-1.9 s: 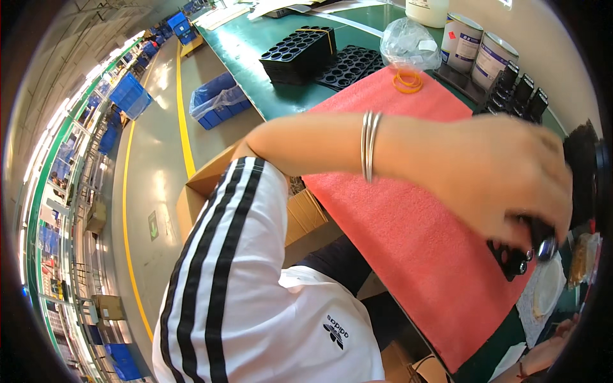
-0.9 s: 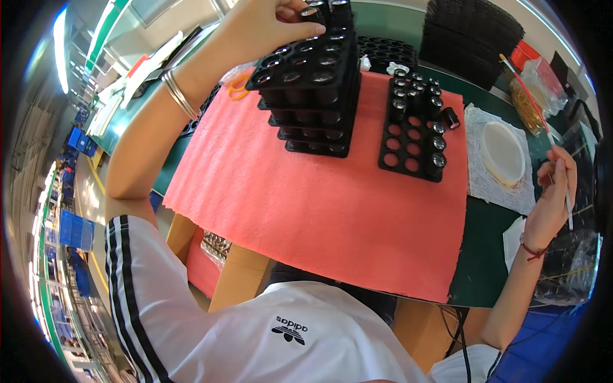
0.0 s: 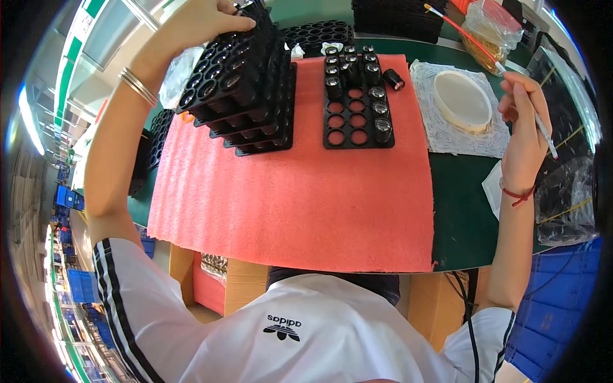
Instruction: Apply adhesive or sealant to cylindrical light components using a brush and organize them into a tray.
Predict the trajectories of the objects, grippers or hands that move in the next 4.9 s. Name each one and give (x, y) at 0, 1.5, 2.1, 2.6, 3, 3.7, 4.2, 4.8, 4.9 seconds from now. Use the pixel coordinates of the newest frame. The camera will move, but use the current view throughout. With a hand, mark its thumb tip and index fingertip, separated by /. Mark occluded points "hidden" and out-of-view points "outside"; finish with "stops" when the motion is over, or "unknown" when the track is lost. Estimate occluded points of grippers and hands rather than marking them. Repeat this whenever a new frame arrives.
red-handled brush: (496, 65) (551, 117) (562, 127) (521, 127) (522, 126) (518, 114) (521, 109) (525, 117) (524, 114)
left hand: (249, 26)/(227, 27) (314, 6)/outside (482, 241)/(501, 181) (481, 259)/(496, 177) (488, 260)/(495, 178) (469, 264)/(482, 189) (456, 250)/(481, 172) (475, 242)/(476, 172) (470, 250)/(467, 181)
right hand: (519, 87)/(504, 75) (540, 76)/(527, 72) (556, 87)/(546, 79) (526, 90)/(523, 84) (507, 131)/(505, 122) (503, 134)/(503, 121) (502, 133)/(504, 117) stops

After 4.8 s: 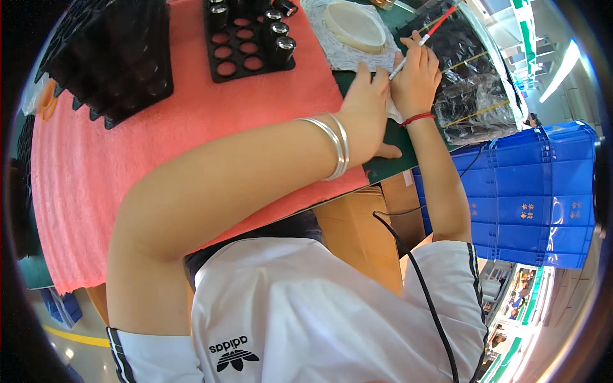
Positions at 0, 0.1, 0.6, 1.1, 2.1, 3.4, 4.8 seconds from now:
black cylindrical light component: (283, 50) (283, 50) (283, 50) (279, 48) (223, 111) (240, 74) (232, 71)
red-handled brush: (423, 40) (423, 38) (424, 40) outside (425, 21) (366, 53) (366, 46)
left hand: (392, 152)/(376, 88) (389, 160)/(367, 98) (406, 184)/(380, 133) (273, 69)/(249, 44) (230, 128)/(220, 103) (246, 103)/(228, 89) (238, 82)/(223, 88)
right hand: (400, 57)/(406, 41) (399, 55)/(405, 39) (399, 54)/(406, 39) (475, 15)/outside (449, 5)/(431, 19) (458, 4)/(438, 21) (437, 12)/(426, 8)

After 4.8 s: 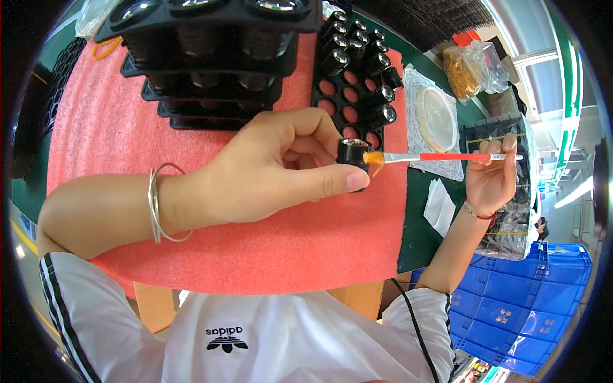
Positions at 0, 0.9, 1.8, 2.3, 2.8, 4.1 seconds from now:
black cylindrical light component: (353, 161) (356, 165) (355, 169) (355, 171) (355, 173) (355, 177)
red-handled brush: (445, 157) (455, 144) (459, 145) (462, 148) (464, 149) (465, 157)
left hand: (361, 184)/(334, 167) (349, 189)/(345, 164) (358, 190)/(333, 173) (349, 193)/(338, 169) (355, 195)/(328, 175) (346, 198)/(341, 176)

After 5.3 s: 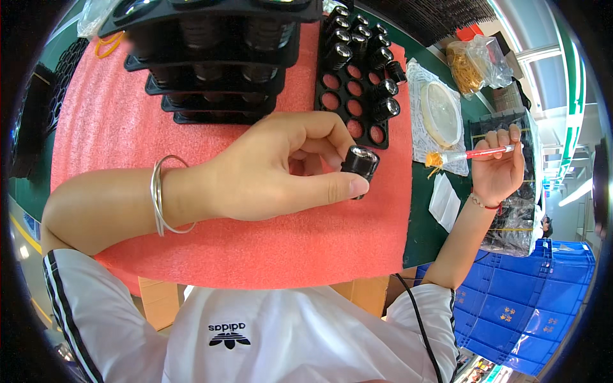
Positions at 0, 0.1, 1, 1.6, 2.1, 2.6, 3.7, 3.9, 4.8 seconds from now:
black cylindrical light component: (359, 170) (359, 170) (359, 177) (359, 184) (356, 191) (354, 194) (354, 195) (358, 183) (361, 163)
red-handled brush: (472, 154) (474, 155) (483, 163) (481, 166) (478, 170) (475, 173) (485, 183) stops
left hand: (362, 192)/(335, 172) (351, 193)/(346, 168) (350, 201)/(343, 177) (350, 209)/(345, 185) (347, 214)/(343, 191) (344, 217)/(339, 192) (346, 217)/(342, 192) (348, 204)/(346, 183) (351, 174)/(355, 158)

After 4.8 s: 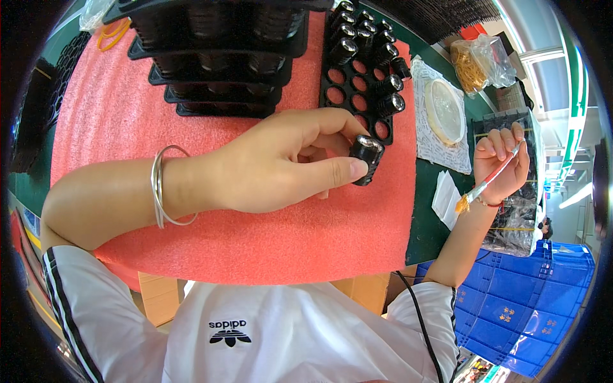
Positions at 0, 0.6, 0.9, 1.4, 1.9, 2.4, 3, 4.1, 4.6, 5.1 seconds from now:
black cylindrical light component: (366, 158) (366, 166) (365, 171) (364, 178) (364, 178) (364, 178) (361, 187) (365, 178) (366, 176) (351, 174)
red-handled brush: (488, 179) (483, 175) (477, 175) (456, 167) (462, 169) (475, 174) (446, 159) (489, 181) (487, 126) (515, 152)
left hand: (356, 169)/(360, 153) (359, 180)/(360, 160) (353, 188)/(357, 166) (351, 195)/(356, 173) (351, 195)/(356, 173) (350, 196)/(355, 173) (345, 204)/(352, 184) (349, 199)/(362, 171) (349, 199)/(355, 168) (349, 195)/(349, 167)
right hand: (526, 147)/(520, 139) (525, 145)/(518, 137) (524, 146)/(517, 138) (517, 141)/(507, 135) (518, 142)/(509, 136) (521, 142)/(515, 136) (510, 139)/(500, 134) (523, 142)/(516, 138) (543, 154)/(533, 146) (542, 162)/(523, 154)

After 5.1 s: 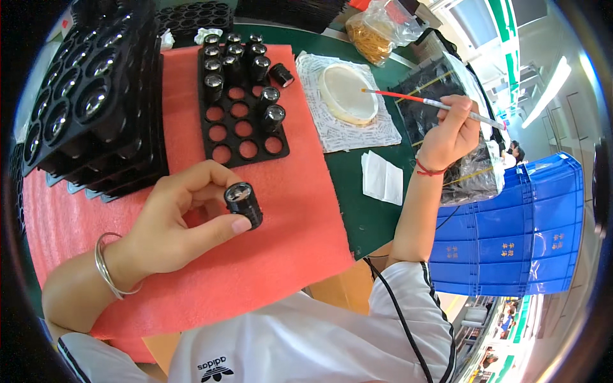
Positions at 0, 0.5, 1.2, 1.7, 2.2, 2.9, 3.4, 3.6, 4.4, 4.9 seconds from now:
black cylindrical light component: (243, 204) (244, 190) (239, 177) (256, 164) (260, 164) (247, 191) (249, 182) (249, 182) (251, 192) (248, 184)
red-handled brush: (433, 103) (416, 98) (361, 133) hidden hidden (402, 112) (392, 123) (376, 130) (370, 145) (360, 128)
left hand: (246, 225)/(241, 198) (247, 205)/(244, 181) (244, 195)/(238, 174) (254, 183)/(253, 162) (259, 191)/(260, 159) (239, 211)/(243, 172) (239, 210)/(243, 167) (239, 210)/(244, 166) (238, 211)/(246, 177) (240, 203)/(243, 173)
right hand: (468, 100)/(444, 101) (478, 105)/(458, 103) (480, 115)/(457, 123) unknown

